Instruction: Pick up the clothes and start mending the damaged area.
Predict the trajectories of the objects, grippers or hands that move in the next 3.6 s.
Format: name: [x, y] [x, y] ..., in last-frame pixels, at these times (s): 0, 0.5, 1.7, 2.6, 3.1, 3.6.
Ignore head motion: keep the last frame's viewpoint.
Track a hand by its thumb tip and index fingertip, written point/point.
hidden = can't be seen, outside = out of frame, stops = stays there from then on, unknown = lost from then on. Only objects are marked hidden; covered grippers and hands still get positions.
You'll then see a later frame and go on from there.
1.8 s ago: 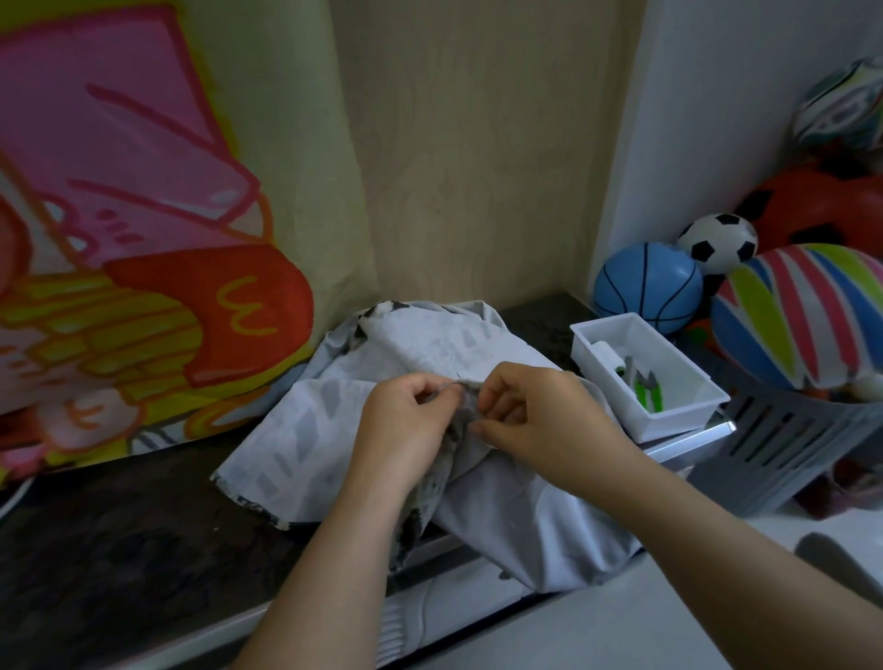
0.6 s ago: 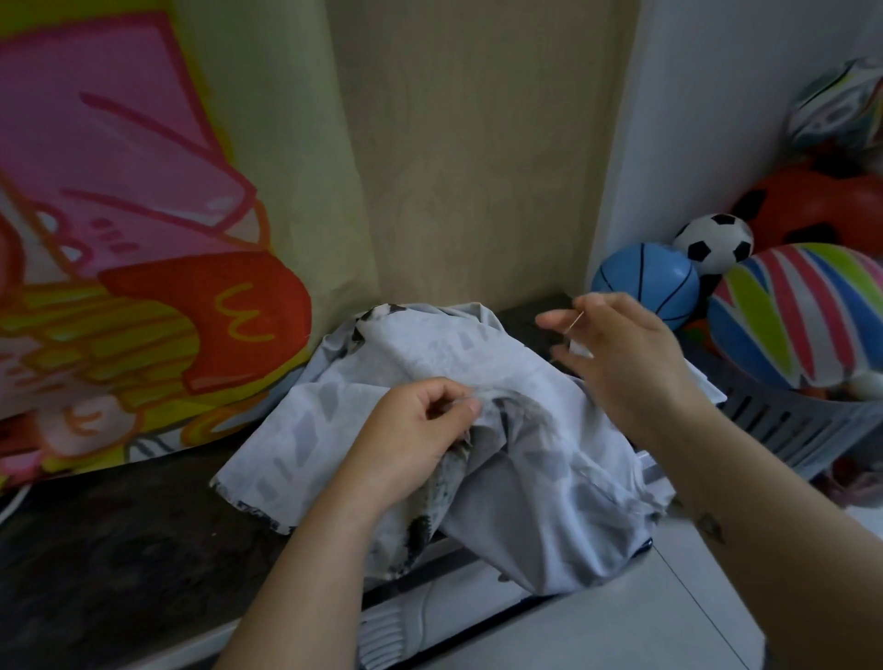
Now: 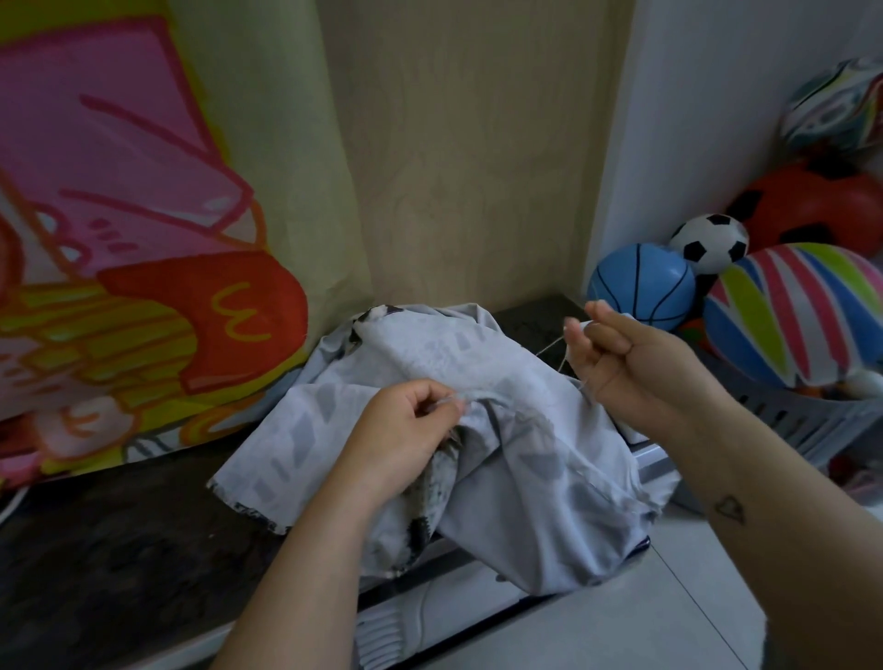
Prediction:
sewing needle with white thread: [585, 323] [494, 388] [496, 408] [481, 377] [486, 381] [476, 404]
left hand: [464, 392]/[466, 417] [470, 395]/[474, 405] [481, 416]/[483, 427] [463, 391]/[469, 410] [455, 389]/[462, 413] [457, 395]/[460, 415]
right hand: [591, 303]/[588, 304] [495, 412]/[500, 408] [524, 400]/[493, 402] [486, 361]/[490, 368] [465, 408]/[472, 413] [477, 399]/[490, 401]

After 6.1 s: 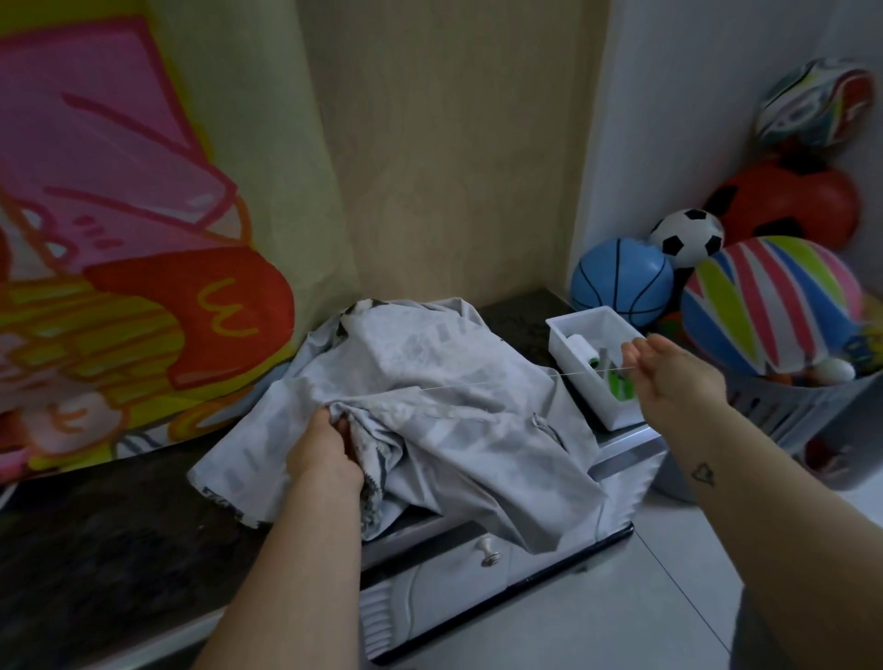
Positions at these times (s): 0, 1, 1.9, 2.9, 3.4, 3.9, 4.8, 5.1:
sewing needle with white thread: [621, 369] hidden [455, 386] [452, 387] [450, 389] [457, 382] [417, 353] [410, 354]
left hand: [340, 407]/[354, 408] [403, 346]/[412, 357] [437, 373]/[444, 383] [434, 371]/[439, 379] [434, 371]/[438, 383] [449, 363]/[449, 376] [415, 360]/[421, 377] [405, 365]/[413, 384]
right hand: [639, 350]/[640, 334] [459, 371]/[457, 386] [463, 391]/[460, 407] [468, 392]/[459, 404] [465, 393]/[459, 406] [461, 378]/[464, 375] [527, 310]/[522, 300] [468, 336]/[455, 303]

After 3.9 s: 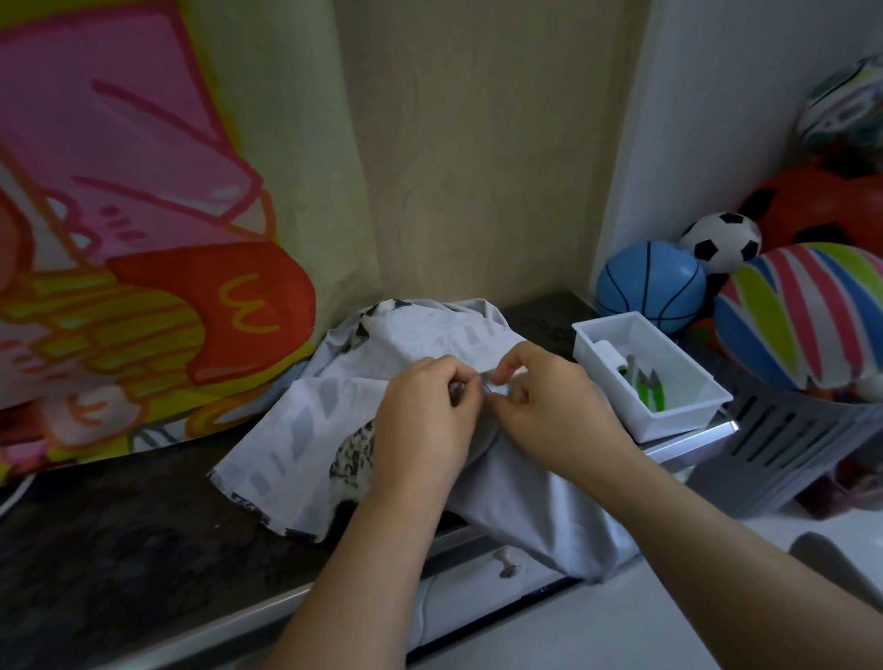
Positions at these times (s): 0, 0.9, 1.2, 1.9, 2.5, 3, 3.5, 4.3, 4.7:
sewing needle with white thread: [486, 388] [444, 357] [437, 358] [490, 367] [529, 324] [565, 283] [495, 374] [522, 417] [536, 383]
left hand: [478, 368]/[477, 382] [441, 364]/[447, 382] [430, 368]/[440, 390] [485, 366]/[490, 378] [491, 384]/[492, 398] [479, 382]/[478, 398] [475, 376]/[482, 389] [470, 390]/[484, 413] [504, 378]/[503, 395]
right hand: [489, 385]/[493, 381] [564, 315]/[559, 305] [508, 343]/[495, 307] [496, 350]/[498, 383] [537, 315]/[534, 336] [559, 305]/[549, 317] [498, 364]/[501, 375] [527, 430]/[533, 435] [534, 402]/[539, 403]

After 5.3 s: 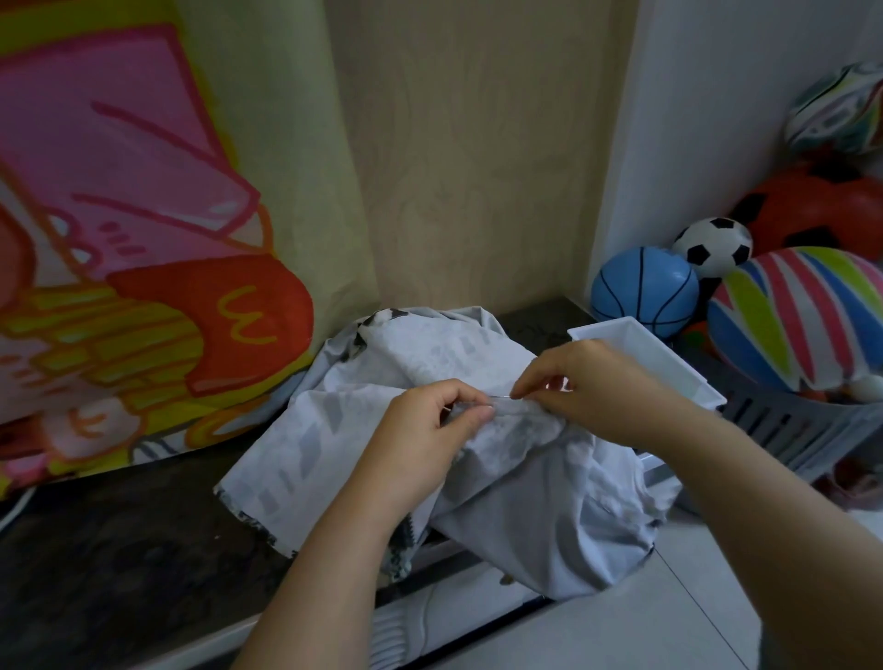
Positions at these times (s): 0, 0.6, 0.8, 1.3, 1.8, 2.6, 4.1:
sewing needle with white thread: [499, 398] [506, 401] [504, 400] [485, 378] [485, 389] [485, 404] [528, 329]
left hand: [494, 403]/[501, 408] [492, 400]/[497, 407] [491, 401]/[499, 410] [486, 385]/[496, 389] [480, 379]/[495, 382] [468, 380]/[474, 389] [464, 393]/[466, 399]
right hand: [529, 391]/[503, 395] [530, 394]/[503, 400] [529, 394]/[502, 400] [498, 377]/[475, 375] [475, 399]/[469, 391] [473, 423]/[480, 406] [526, 346]/[508, 349]

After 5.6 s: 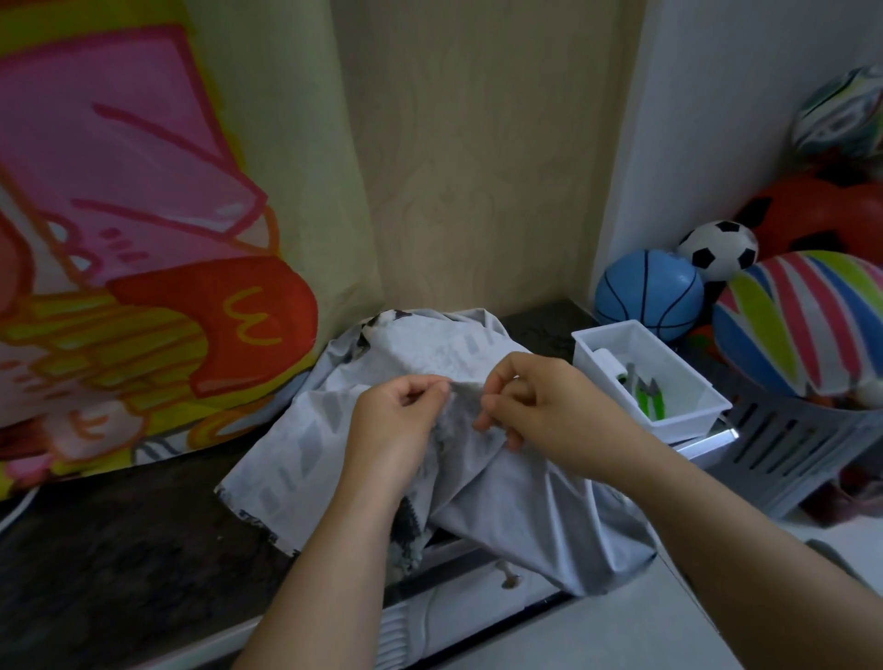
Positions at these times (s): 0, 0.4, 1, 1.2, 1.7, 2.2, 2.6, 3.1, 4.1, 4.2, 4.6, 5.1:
sewing needle with white thread: hidden [467, 357] [616, 304] [607, 310] [588, 325] [486, 404] [504, 379] [493, 357] [464, 348] [472, 345] [472, 344] [479, 395]
left hand: [446, 373]/[454, 373] [464, 370]/[476, 368] [483, 394]/[496, 398] [482, 393]/[494, 395] [471, 390]/[484, 393] [468, 385]/[481, 388] [435, 404]/[450, 397] [420, 397]/[426, 389] [443, 406]/[426, 413] [418, 402]/[414, 424] [404, 419]/[427, 451] [414, 450]/[402, 466]
right hand: [479, 395]/[484, 402] [491, 366]/[493, 368] [592, 303]/[576, 310] [555, 315]/[544, 335] [598, 302]/[586, 307] [489, 413]/[490, 416] [506, 387]/[510, 388] [499, 364]/[506, 365] [468, 352]/[473, 354] [477, 348]/[482, 350] [476, 360]/[484, 356] [483, 399]/[487, 400]

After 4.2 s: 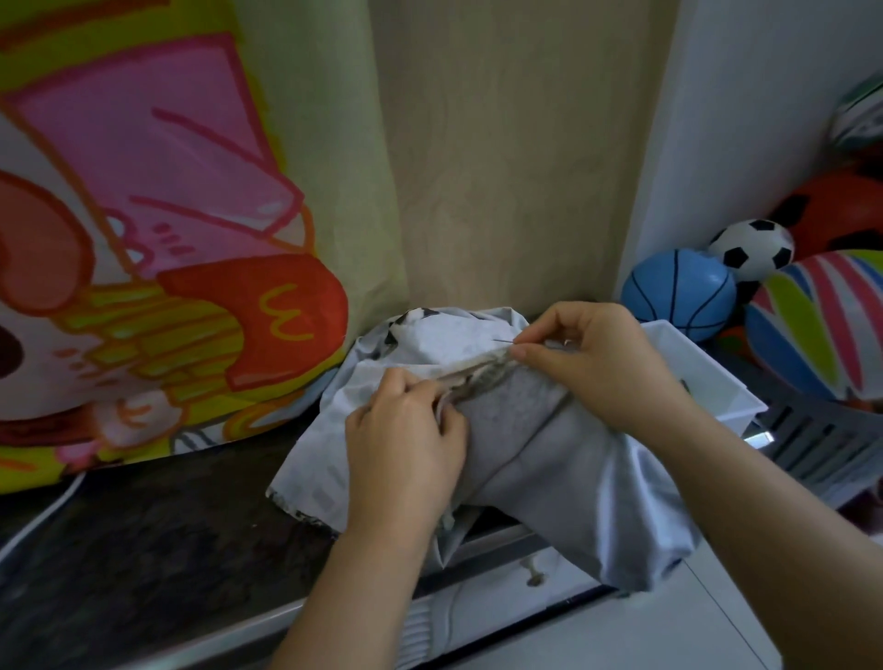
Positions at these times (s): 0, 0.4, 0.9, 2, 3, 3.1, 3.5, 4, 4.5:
sewing needle with white thread: [505, 341] [505, 341] [507, 392] [485, 380] [501, 375] [502, 374] [493, 387] [492, 378] [487, 386]
left hand: [450, 397]/[446, 418] [437, 413]/[459, 445] [442, 445]/[429, 461] [479, 411]/[466, 426] [448, 407]/[457, 421] [440, 404]/[449, 418] [442, 397]/[448, 411] [440, 420]/[443, 424] [493, 399]/[474, 362]
right hand: [509, 345]/[515, 347] [509, 356]/[518, 352] [512, 396]/[516, 397] [494, 386]/[497, 384] [506, 383]/[508, 379] [507, 380]/[510, 378] [501, 393]/[502, 390] [498, 387]/[501, 383] [493, 397]/[495, 392]

